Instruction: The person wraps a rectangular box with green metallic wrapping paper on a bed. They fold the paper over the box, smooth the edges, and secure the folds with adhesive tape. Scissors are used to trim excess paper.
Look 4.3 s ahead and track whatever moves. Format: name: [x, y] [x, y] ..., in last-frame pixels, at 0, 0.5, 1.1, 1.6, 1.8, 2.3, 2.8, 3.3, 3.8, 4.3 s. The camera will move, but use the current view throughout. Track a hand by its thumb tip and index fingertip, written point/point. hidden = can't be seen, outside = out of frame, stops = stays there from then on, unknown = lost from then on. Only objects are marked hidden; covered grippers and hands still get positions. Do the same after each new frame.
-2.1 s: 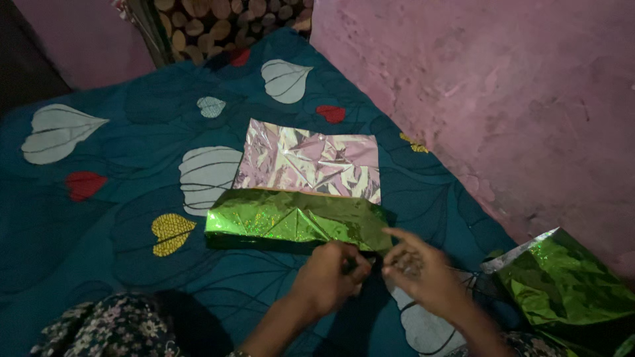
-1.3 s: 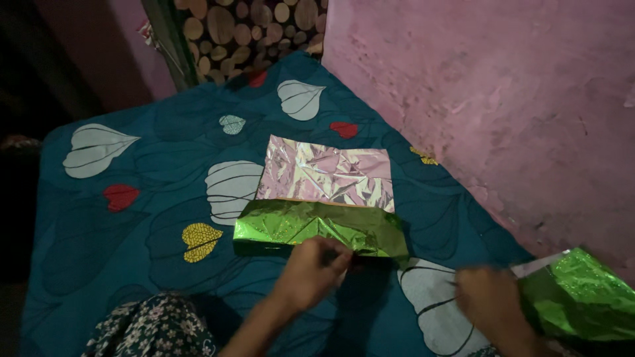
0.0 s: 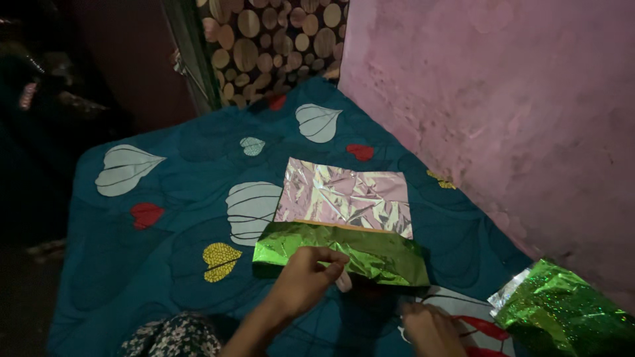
small adhesive tape roll: [343, 281] [345, 282] [341, 273] [360, 276] [359, 277] [363, 281] [353, 299] stops
white-handled scissors: [402, 325] [402, 325] [435, 301] [437, 280] [431, 278] [430, 273] [430, 276] [423, 296] [417, 312] [417, 312]
left hand: [341, 265]/[349, 261] [343, 271]/[350, 264] [322, 273]/[349, 257] [334, 272]/[360, 252] [337, 273]/[365, 253] [339, 276]/[369, 256] [352, 281]/[375, 259] [366, 267]/[367, 270] [369, 280]/[376, 277] [366, 287]/[372, 285]
right hand: [416, 322]/[414, 317] [416, 347]/[406, 327] [472, 346]/[461, 307] [465, 316]/[450, 275] [460, 313]/[442, 278] [466, 296]/[447, 270] [453, 300]/[435, 274] [431, 328]/[426, 317] [385, 259]/[379, 270] [383, 263]/[379, 268]

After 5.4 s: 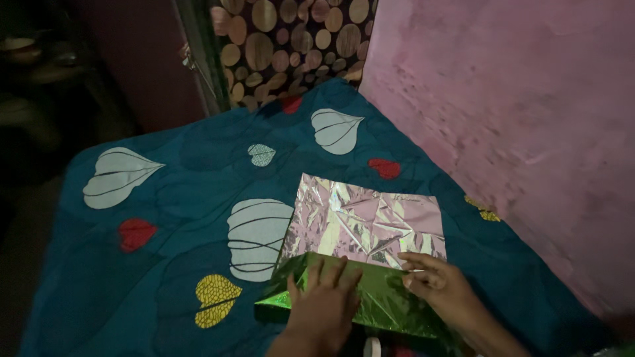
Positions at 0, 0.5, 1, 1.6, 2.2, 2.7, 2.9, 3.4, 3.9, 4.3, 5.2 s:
left hand: [355, 301]/[356, 272] [383, 283]/[357, 260] [379, 274]/[357, 259] [374, 270]/[362, 259] [371, 268]/[361, 262] [371, 268]/[361, 264] [371, 269]/[361, 262] [372, 269]/[362, 261] [372, 270]/[362, 261] [371, 270]/[361, 261] [315, 275]/[317, 256]
right hand: [404, 282]/[400, 258] [405, 279]/[401, 261] [414, 267]/[407, 273] [399, 269]/[399, 276] [401, 261]/[402, 267] [397, 271]/[399, 275] [396, 274]/[399, 278] [394, 273]/[396, 265] [398, 280]/[400, 283] [398, 284]/[399, 280] [392, 284]/[390, 259]

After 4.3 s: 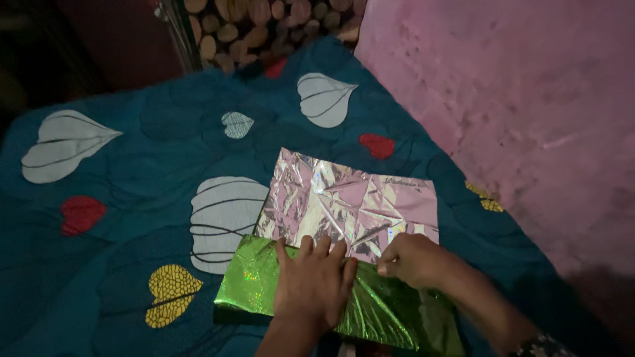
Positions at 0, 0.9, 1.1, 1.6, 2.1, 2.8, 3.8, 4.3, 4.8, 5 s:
green and silver wrapping sheet: [343, 251] [343, 249] [337, 246] [335, 248] [337, 259] [339, 265] [341, 263] stops
small adhesive tape roll: [346, 351] [346, 351] [346, 351] [346, 351] [346, 351] [348, 349] [348, 297] [348, 250] [329, 257] [330, 256]
left hand: [352, 262]/[342, 249] [287, 264]/[292, 240] [290, 249]/[291, 238] [284, 243]/[291, 244] [336, 325]/[317, 321] [356, 341]/[341, 351] [353, 274]/[357, 287] [350, 234]/[350, 256] [326, 236]/[328, 245] [323, 235]/[324, 246]
right hand: [383, 273]/[385, 268] [376, 277]/[377, 246] [375, 277]/[377, 244] [375, 279]/[377, 243] [374, 280]/[381, 249] [373, 281]/[381, 249] [372, 283]/[381, 250] [372, 280]/[380, 253] [387, 251]/[383, 255] [355, 269]/[338, 286]

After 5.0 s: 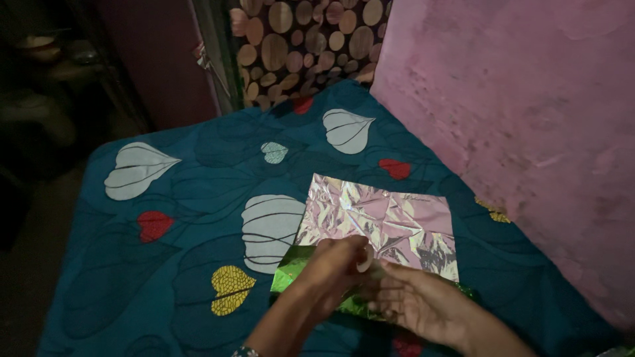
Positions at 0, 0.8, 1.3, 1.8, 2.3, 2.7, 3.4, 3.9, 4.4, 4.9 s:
small adhesive tape roll: [364, 258] [365, 262] [365, 272] [362, 248] [386, 252] [380, 269] [371, 292] [372, 280] [378, 279] [368, 280]
left hand: [360, 238]/[359, 249] [361, 252]/[357, 269] [366, 275]/[356, 284] [367, 294]/[360, 270] [359, 272]/[348, 245] [357, 276]/[347, 257] [350, 265]/[348, 261] [353, 260]/[344, 252] [345, 270]/[347, 263] [352, 271]/[351, 267]
right hand: [386, 267]/[372, 284] [385, 256]/[382, 261] [364, 250]/[367, 254] [377, 227]/[377, 219] [394, 240]/[396, 236] [409, 230]/[410, 226] [368, 275]/[367, 276] [367, 256]/[370, 254] [385, 255]/[387, 255] [370, 265]/[370, 263]

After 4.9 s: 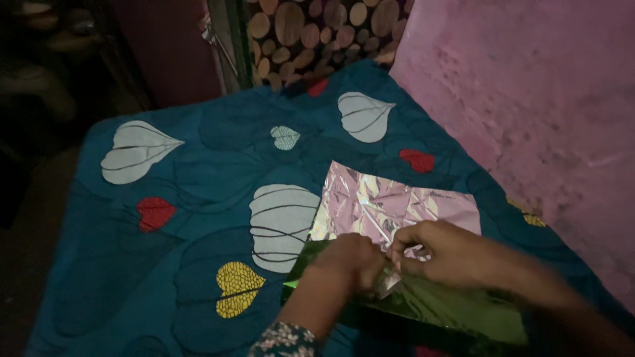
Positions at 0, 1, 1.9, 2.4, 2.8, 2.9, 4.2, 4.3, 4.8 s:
left hand: [369, 269]/[366, 264] [381, 268]/[361, 277] [394, 289]/[383, 273] [388, 288]/[376, 281] [388, 288]/[376, 288] [387, 288]/[378, 288] [390, 279]/[385, 291] [395, 275]/[385, 289] [382, 278]/[373, 279]
right hand: [394, 268]/[393, 264] [387, 250]/[387, 253] [391, 253]/[384, 250] [389, 254]/[386, 263] [389, 260]/[378, 256] [388, 263]/[379, 242] [387, 262]/[381, 257] [389, 265]/[386, 259] [489, 286]/[485, 278]

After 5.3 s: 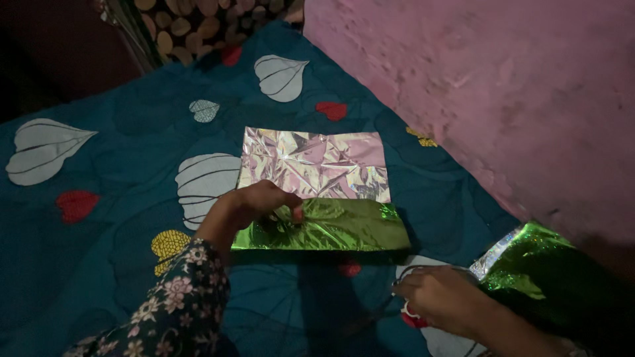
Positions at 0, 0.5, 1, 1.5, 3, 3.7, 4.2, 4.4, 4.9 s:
small adhesive tape roll: [298, 213] [298, 214] [295, 215] [299, 211] [299, 217] [230, 182] [203, 186] [229, 182] [293, 171]
white-handled scissors: [389, 307] [401, 312] [413, 238] [380, 187] [347, 197] [378, 188] [410, 191] stops
left hand: [297, 209]/[297, 219] [299, 210]/[296, 220] [295, 202]/[296, 218] [298, 201]/[301, 218] [295, 202]/[301, 210] [217, 169]/[226, 182] [198, 178]/[208, 189] [219, 167]/[227, 183] [294, 169]/[287, 175]
right hand: [418, 313]/[402, 297] [437, 315]/[430, 303] [436, 269]/[423, 233] [399, 212]/[404, 187] [367, 205]/[352, 187] [377, 188]/[374, 182] [300, 201]/[304, 203] [313, 201]/[318, 206] [350, 207]/[351, 206]

